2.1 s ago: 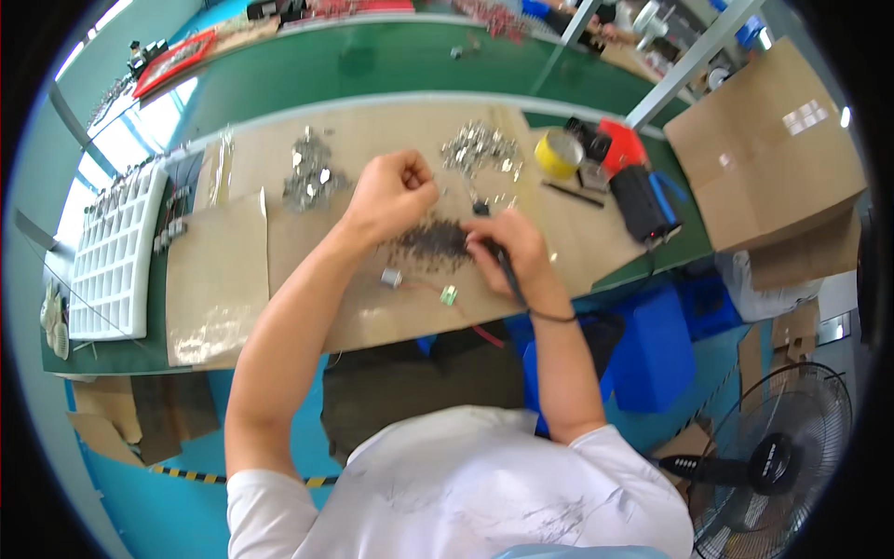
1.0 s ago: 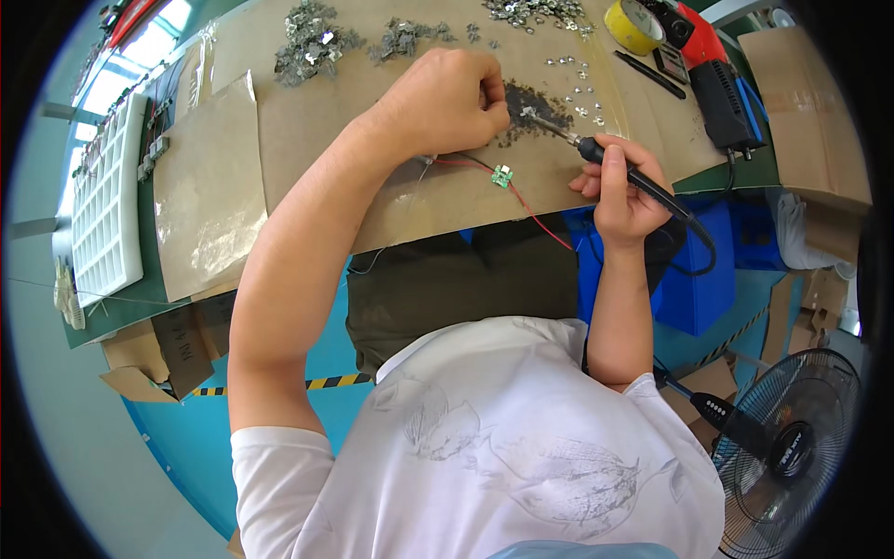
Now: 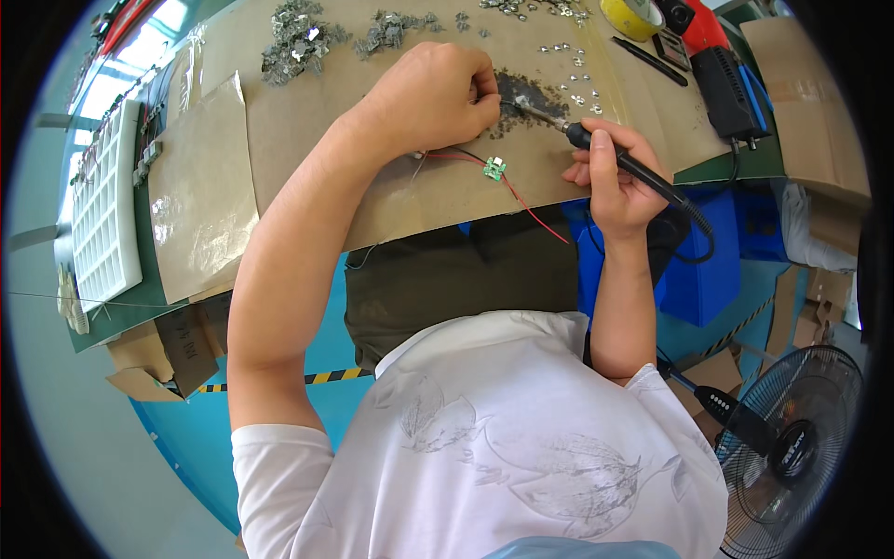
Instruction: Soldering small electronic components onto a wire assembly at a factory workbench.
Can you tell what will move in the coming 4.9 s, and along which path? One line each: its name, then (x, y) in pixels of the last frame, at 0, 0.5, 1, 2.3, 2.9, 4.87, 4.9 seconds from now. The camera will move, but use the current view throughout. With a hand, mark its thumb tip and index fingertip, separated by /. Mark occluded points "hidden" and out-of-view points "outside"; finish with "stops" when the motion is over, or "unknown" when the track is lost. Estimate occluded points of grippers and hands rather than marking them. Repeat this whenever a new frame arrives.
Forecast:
black soldering iron: (596, 144) (596, 143) (609, 143) (586, 135) (553, 141) (596, 146) (597, 146)
small green circuit board with red wires and motor: (494, 168) (494, 168) (494, 168) (510, 123) (501, 137) (518, 141) (518, 140)
left hand: (488, 101)/(480, 97) (489, 101)/(483, 98) (492, 87)/(482, 78) (492, 126)/(492, 118) (489, 104)/(479, 96) stops
right hand: (592, 133)/(587, 122) (594, 132)/(588, 122) (611, 135)/(600, 119) (545, 144)/(553, 113) (527, 153)/(524, 125) (597, 136)/(586, 121) (598, 136)/(587, 121)

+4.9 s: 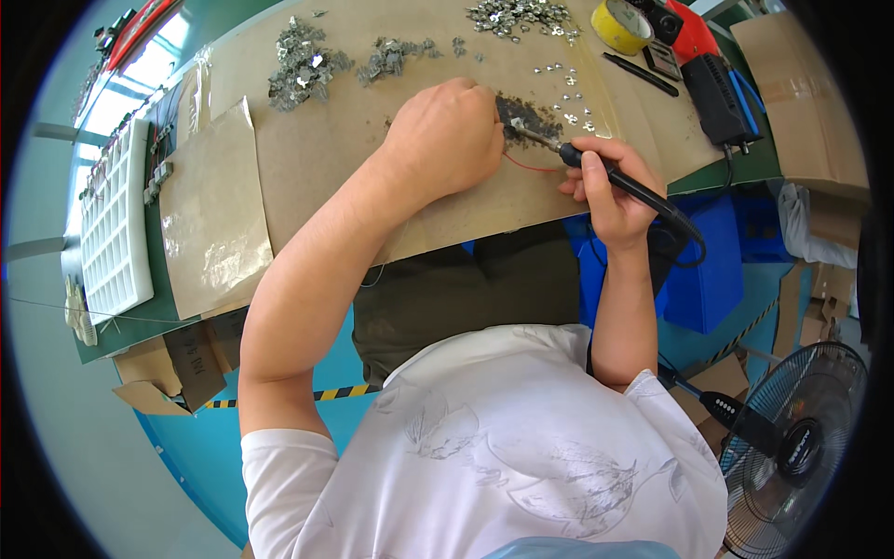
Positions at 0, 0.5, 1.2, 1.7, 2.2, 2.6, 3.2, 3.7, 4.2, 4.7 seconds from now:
black soldering iron: (590, 164) (611, 158) (567, 125) (573, 124) (570, 127) (573, 125) (574, 124) (573, 129) (629, 165) (613, 178)
small green circuit board with red wires and motor: (514, 162) (515, 163) (509, 174) (518, 159) (515, 164) (518, 162) (483, 134) (477, 93) (460, 87) (460, 87)
thin solder wire: (381, 271) (382, 272) (382, 269) (382, 267) (382, 269) (382, 268) (383, 267) (377, 268) (394, 265) (399, 262)
small square metal contact plate: (517, 124) (517, 124) (517, 124) (517, 124) (517, 124) (517, 124) (490, 102) hidden hidden hidden
left hand: (490, 127)/(477, 123) (489, 128)/(479, 125) (482, 138)/(470, 137) (492, 126)/(480, 122) (491, 130)/(479, 124) (492, 128)/(479, 123) (462, 105)/(450, 100) (458, 79)/(443, 62) (507, 131)/(499, 121) (508, 132)/(498, 123)
right hand: (590, 154)/(579, 140) (606, 149)/(598, 133) (556, 127)/(550, 104) (560, 125)/(548, 102) (552, 134)/(545, 105) (553, 133)/(548, 103) (556, 132)/(549, 101) (555, 135)/(549, 106) (627, 154)/(625, 138) (610, 165)/(606, 160)

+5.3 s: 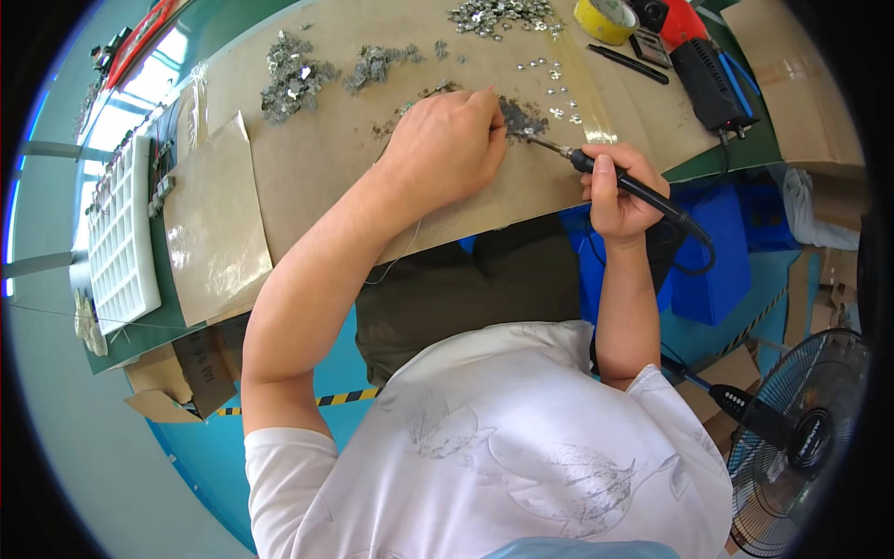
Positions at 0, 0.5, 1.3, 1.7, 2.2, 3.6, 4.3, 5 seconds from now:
small green circuit board with red wires and motor: (423, 95) (408, 108) (406, 112) (406, 112) hidden (408, 112) (481, 94) (496, 121)
left hand: (495, 130)/(485, 125) (496, 131)/(485, 126) (498, 133)/(488, 128) (499, 132)/(491, 126) (498, 115)/(487, 106) (504, 134)/(493, 129) (486, 104)/(477, 82) (498, 128)/(495, 116)

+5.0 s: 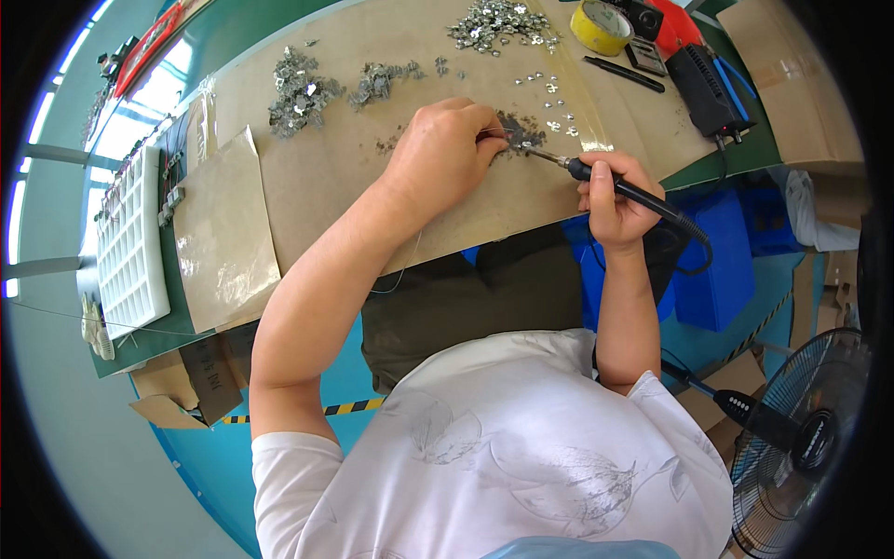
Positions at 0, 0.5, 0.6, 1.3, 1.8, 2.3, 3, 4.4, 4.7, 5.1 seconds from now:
black soldering iron: (598, 176) (598, 177) (598, 177) (598, 178) (596, 180) (595, 182) (613, 121) (588, 105) (566, 114) (568, 112)
small green circuit board with red wires and motor: (492, 137) (387, 179) (383, 185) (382, 187) (383, 186) (383, 190) (363, 192) (357, 191) (514, 160) (452, 137)
left hand: (498, 142)/(495, 130) (502, 146)/(500, 142) (502, 146)/(498, 141) (505, 147)/(502, 143) (505, 147)/(500, 144) (506, 151)/(501, 148) (503, 151)/(504, 150) (509, 151)/(505, 148) (502, 120)/(490, 117) (425, 156)/(388, 153)

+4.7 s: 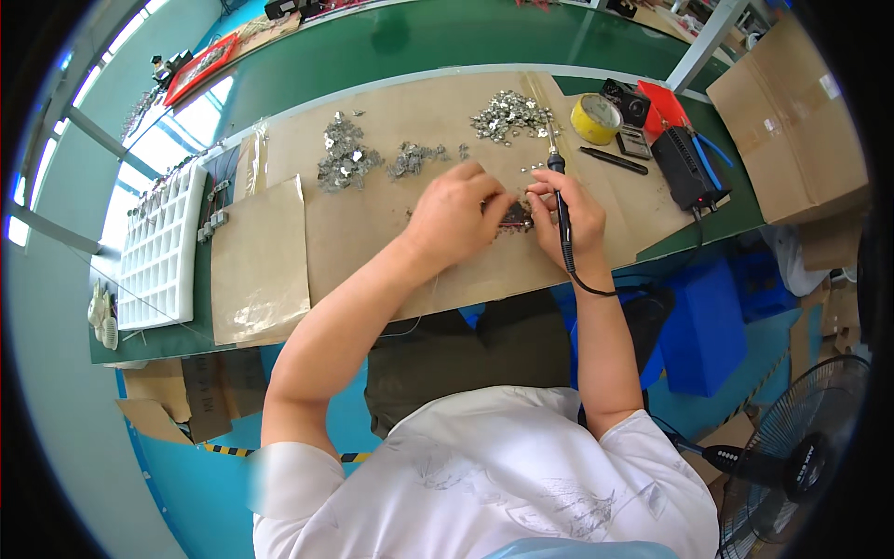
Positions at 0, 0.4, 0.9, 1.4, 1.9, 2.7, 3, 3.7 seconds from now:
black soldering iron: (560, 196) (562, 194) (560, 196) (544, 205) (533, 209) (535, 211) (539, 214) (543, 203)
small green circuit board with red wires and motor: (508, 224) (477, 208) (499, 92) (400, 3) (400, 3) (400, 3) (400, 3) hidden
small green circuit board with red wires and motor: hidden hidden hidden hidden hidden hidden (233, 202) (468, 270)
left hand: (508, 200)/(499, 197) (444, 225)/(414, 219) (417, 132)/(411, 135) (431, 122)/(420, 125) (232, 209)/(220, 217) (233, 220)/(227, 214) (235, 201)/(231, 208) (407, 266)/(413, 244)
right hand: (539, 193)/(541, 170) (541, 193)/(544, 172) (537, 198)/(542, 176) (526, 205)/(522, 187) (522, 214)/(509, 194) (522, 210)/(510, 193) (528, 213)/(516, 196) (524, 211)/(519, 188)

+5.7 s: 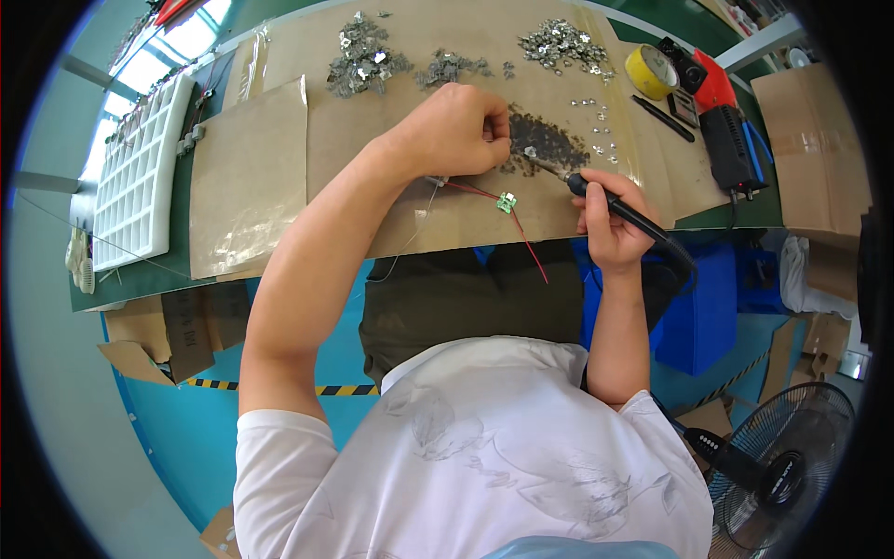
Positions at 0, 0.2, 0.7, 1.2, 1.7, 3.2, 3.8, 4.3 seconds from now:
black soldering iron: (595, 193) (595, 193) (597, 191) (595, 193) (594, 193) (590, 179) stops
small green circuit board with red wires and motor: (506, 203) (506, 203) (506, 203) (506, 203) (506, 203) (523, 186) (515, 165) (514, 191)
left hand: (500, 144)/(494, 137) (500, 145)/(493, 138) (502, 145)/(495, 138) (503, 148)/(498, 141) (504, 149)/(500, 141) (506, 194)/(511, 178) (512, 158)/(504, 153) (500, 145)/(492, 137)
right hand: (591, 185)/(589, 176) (590, 184)/(588, 173) (589, 186)/(587, 174) (589, 185)/(587, 175) (588, 185)/(587, 175) (552, 184)/(560, 155) (553, 176)/(562, 145) (568, 183)/(575, 147)

